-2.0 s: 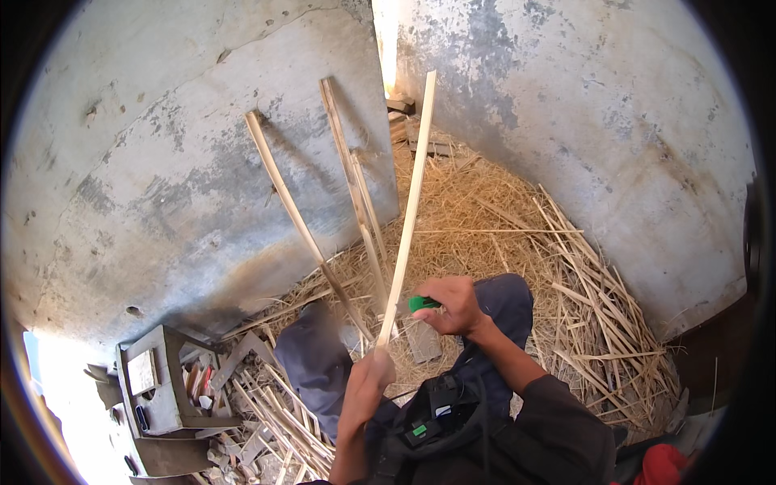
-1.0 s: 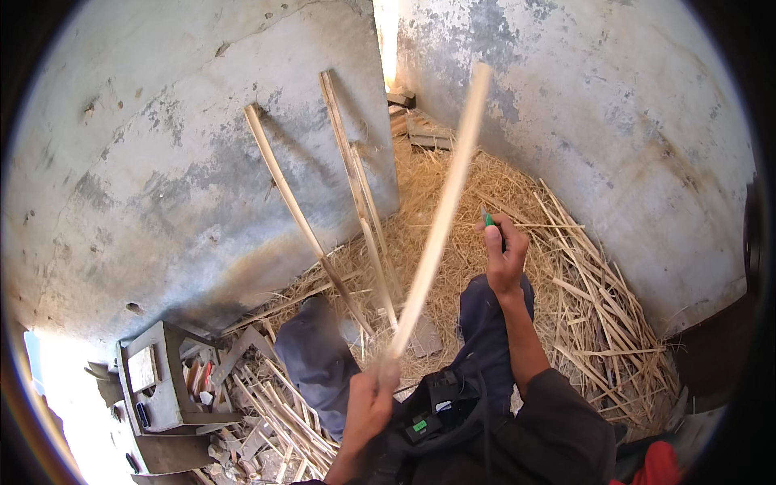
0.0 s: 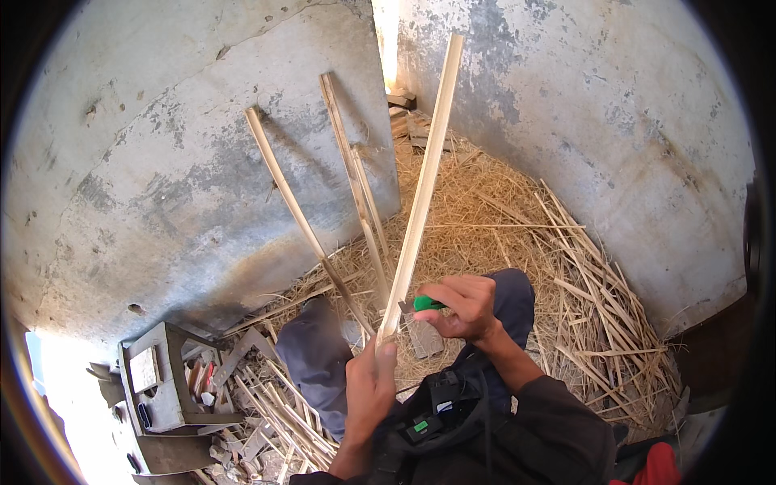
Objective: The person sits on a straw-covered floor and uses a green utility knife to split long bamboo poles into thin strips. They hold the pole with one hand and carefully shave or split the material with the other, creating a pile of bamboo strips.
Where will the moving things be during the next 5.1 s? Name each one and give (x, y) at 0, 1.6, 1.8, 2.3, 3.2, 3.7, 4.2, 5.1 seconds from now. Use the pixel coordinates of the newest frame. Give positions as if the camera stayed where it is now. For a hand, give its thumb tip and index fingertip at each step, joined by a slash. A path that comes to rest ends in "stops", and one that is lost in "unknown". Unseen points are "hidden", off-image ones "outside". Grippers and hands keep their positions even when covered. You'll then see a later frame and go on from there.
long pale bamboo strip: (423, 196) (424, 220) (418, 214) (410, 213) (415, 218) (437, 282) (403, 244) (404, 239)
green utility knife: (427, 303) (440, 279) (432, 281) (434, 287) (422, 301) (515, 202) (423, 303) (413, 315)
left hand: (390, 345)/(391, 334) (399, 324)/(403, 325) (393, 321)/(402, 326) (387, 319)/(398, 332) (387, 326)/(398, 338) (395, 368)/(395, 385) (381, 343)/(386, 367) (379, 341)/(392, 351)
right hand: (410, 316)/(422, 294) (408, 289)/(403, 286) (416, 290)/(413, 276) (418, 300)/(421, 277) (407, 313)/(417, 289) (501, 203)/(500, 200) (412, 317)/(416, 296) (400, 329)/(410, 305)

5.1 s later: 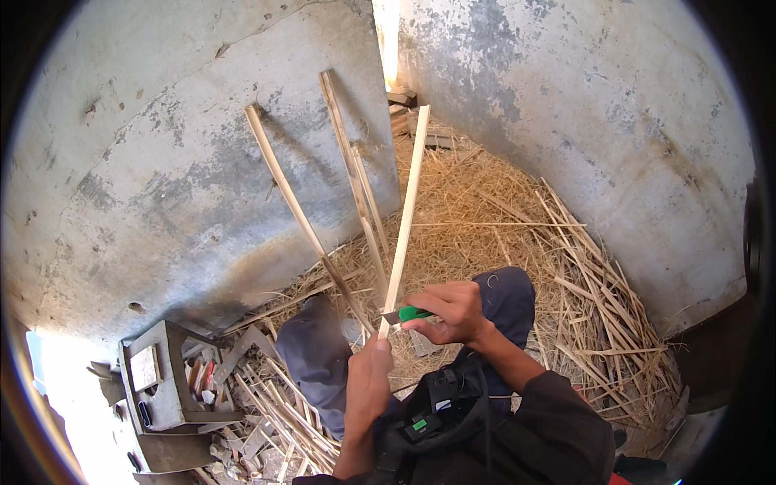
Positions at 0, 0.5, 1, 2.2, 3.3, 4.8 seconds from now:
long pale bamboo strip: (404, 236) (408, 237) (408, 269) (421, 284) (443, 267) (438, 189)
green utility knife: (412, 313) (419, 301) (488, 230) (473, 218) (491, 223) (419, 295)
left hand: (379, 339)/(391, 349) (381, 338)/(386, 342) (379, 353)/(380, 360) (391, 370)/(391, 372) (393, 361)/(385, 349) (376, 330)/(377, 300)
right hand: (400, 327)/(410, 304) (406, 313)/(418, 291) (481, 231)/(478, 230) (460, 216)/(467, 207) (467, 217)/(450, 227) (408, 308)/(412, 289)

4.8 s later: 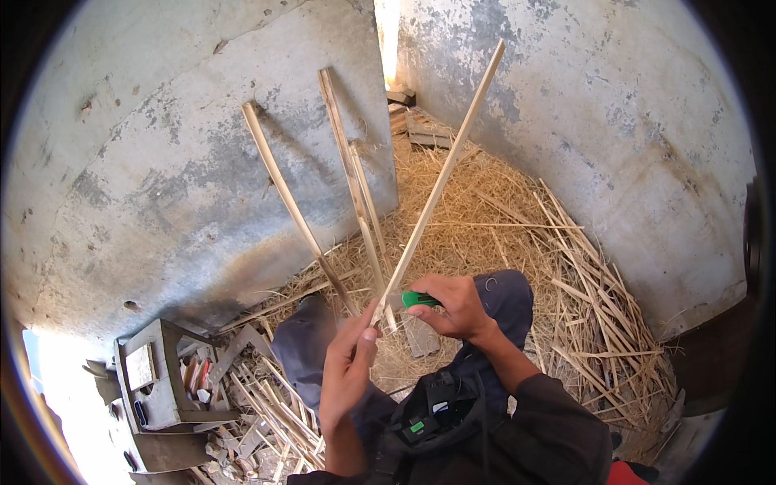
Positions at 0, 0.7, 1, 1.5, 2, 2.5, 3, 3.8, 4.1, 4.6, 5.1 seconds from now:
long pale bamboo strip: (438, 190) (440, 185) (435, 190) (429, 194) (408, 206) (412, 237) (397, 244) (416, 207) (415, 195) (427, 187) (424, 193)
green utility knife: (417, 298) (416, 310) (416, 309) (417, 303) (413, 279) (440, 226) (430, 204) (437, 254) (421, 301) (413, 308) (418, 295)
left hand: (373, 333)/(375, 303) (380, 336)/(387, 311) (379, 335)/(383, 310) (380, 336)/(384, 314) (370, 341)/(372, 323) (372, 357)/(376, 341) (365, 360)/(371, 345) (379, 343)/(372, 322) (383, 332)/(376, 309) (381, 337)/(384, 316) (378, 340)/(381, 321)
right hand: (406, 311)/(410, 292) (403, 324)/(410, 301) (403, 321)/(410, 299) (404, 316)/(415, 294) (402, 290)/(411, 271) (427, 230)/(436, 216) (419, 209)/(426, 196) (434, 258)/(429, 255) (409, 315)/(414, 294) (400, 322)/(408, 299) (402, 309)/(415, 286)

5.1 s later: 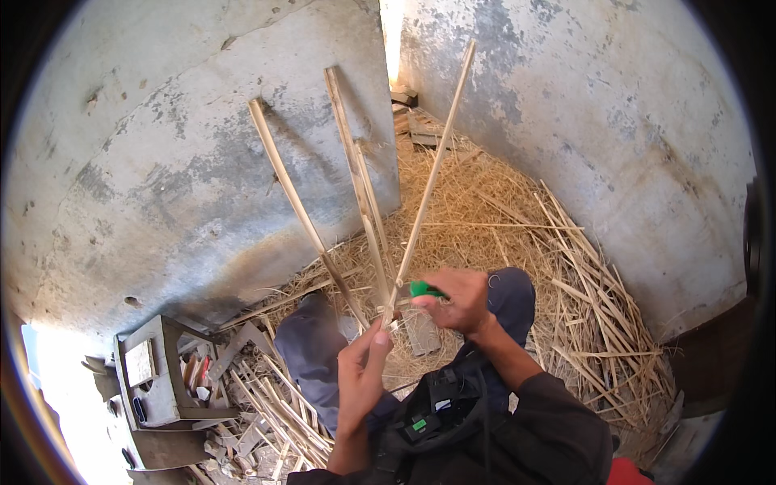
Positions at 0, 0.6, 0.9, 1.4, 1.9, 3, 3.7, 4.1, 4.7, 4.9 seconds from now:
long pale bamboo strip: (429, 190) (419, 200) (417, 211) (414, 226) (421, 243) (394, 232) (427, 188) (425, 191) (423, 234) (423, 245)
green utility knife: (423, 290) (420, 286) (428, 268) (435, 250) (463, 199) (493, 213) (423, 302) (421, 300) (459, 229) (470, 205)
left hand: (383, 335)/(386, 317) (376, 339)/(380, 320) (378, 347)/(377, 329) (375, 352)/(377, 335) (380, 363)/(379, 348) (367, 347)/(360, 330) (391, 333)/(383, 310) (388, 335)/(381, 314) (389, 359)/(384, 340) (386, 363)/(383, 343)
right hand: (408, 303)/(420, 281) (407, 297)/(419, 276) (415, 277)/(425, 259) (422, 258)/(431, 242) (449, 202)/(454, 196) (486, 216)/(494, 216) (413, 318)/(415, 294) (411, 312)/(420, 288) (445, 232)/(452, 220) (454, 209)/(459, 202)

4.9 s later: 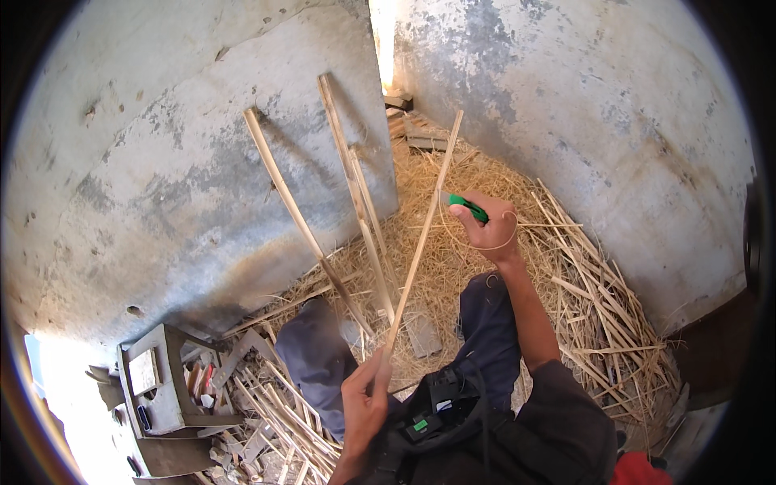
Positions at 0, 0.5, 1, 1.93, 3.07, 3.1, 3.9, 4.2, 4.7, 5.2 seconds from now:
long pale bamboo strip: (420, 247) (427, 267) (403, 241) (428, 225) (413, 209) (411, 209) (410, 216) (412, 224) (420, 260) (402, 265)
green utility knife: (464, 206) (497, 158) (476, 193) (456, 237) (409, 310) (407, 311) (413, 303) (416, 301) (458, 236) (454, 242)
left hand: (386, 364)/(382, 345) (387, 375)/(384, 359) (366, 358)/(386, 352) (391, 329)/(402, 316) (386, 327)/(388, 321) (386, 327)/(388, 321) (384, 332)/(384, 330) (384, 340)/(382, 339) (389, 363)/(386, 362) (383, 355)/(387, 358)
right hand: (448, 211)/(454, 203) (483, 150)/(486, 154) (468, 193)/(466, 185) (426, 246)/(419, 241) (402, 321)/(408, 299) (401, 322)/(407, 301) (404, 316)/(414, 292) (407, 314)/(418, 288) (442, 248)/(449, 232) (440, 249)/(446, 235)

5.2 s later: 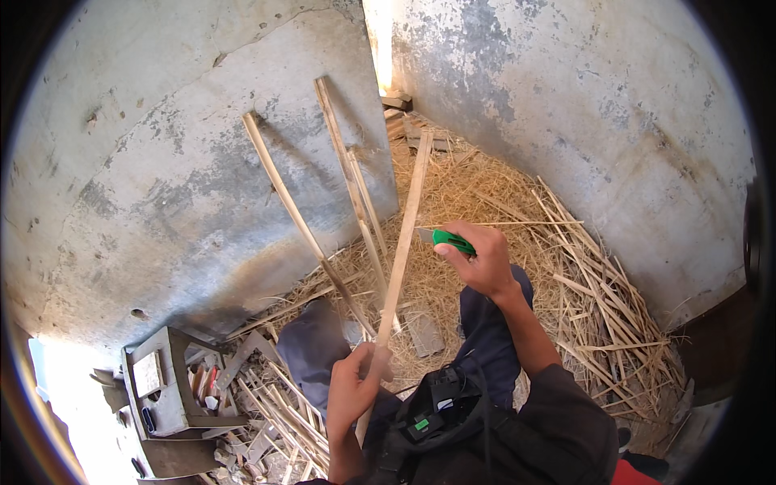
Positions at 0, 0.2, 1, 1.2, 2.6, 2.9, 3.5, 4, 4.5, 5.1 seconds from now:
long pale bamboo strip: (399, 264) (398, 250) (413, 256) (417, 258) (409, 274) (419, 307) (404, 274) (400, 273) (399, 279) (398, 287)
green utility knife: (450, 240) (454, 244) (440, 267) (442, 260) (453, 253) (514, 193) (419, 297) (419, 293) (425, 282) (433, 255)
left hand: (382, 353)/(386, 357) (368, 341)/(377, 364) (399, 314)/(410, 304) (400, 315)/(414, 304) (390, 333)/(404, 341) (395, 354)/(406, 355) (388, 331)/(393, 317) (386, 333)/(391, 326) (386, 339)/(389, 335) (385, 346)/(387, 342)
right hand: (435, 247)/(442, 233) (436, 253)/(443, 235) (413, 275)/(423, 269) (426, 271)/(434, 258) (440, 260)/(448, 240) (502, 188)/(503, 183) (410, 309)/(417, 288) (407, 307)/(418, 283) (413, 294)/(423, 272) (421, 264)/(432, 248)

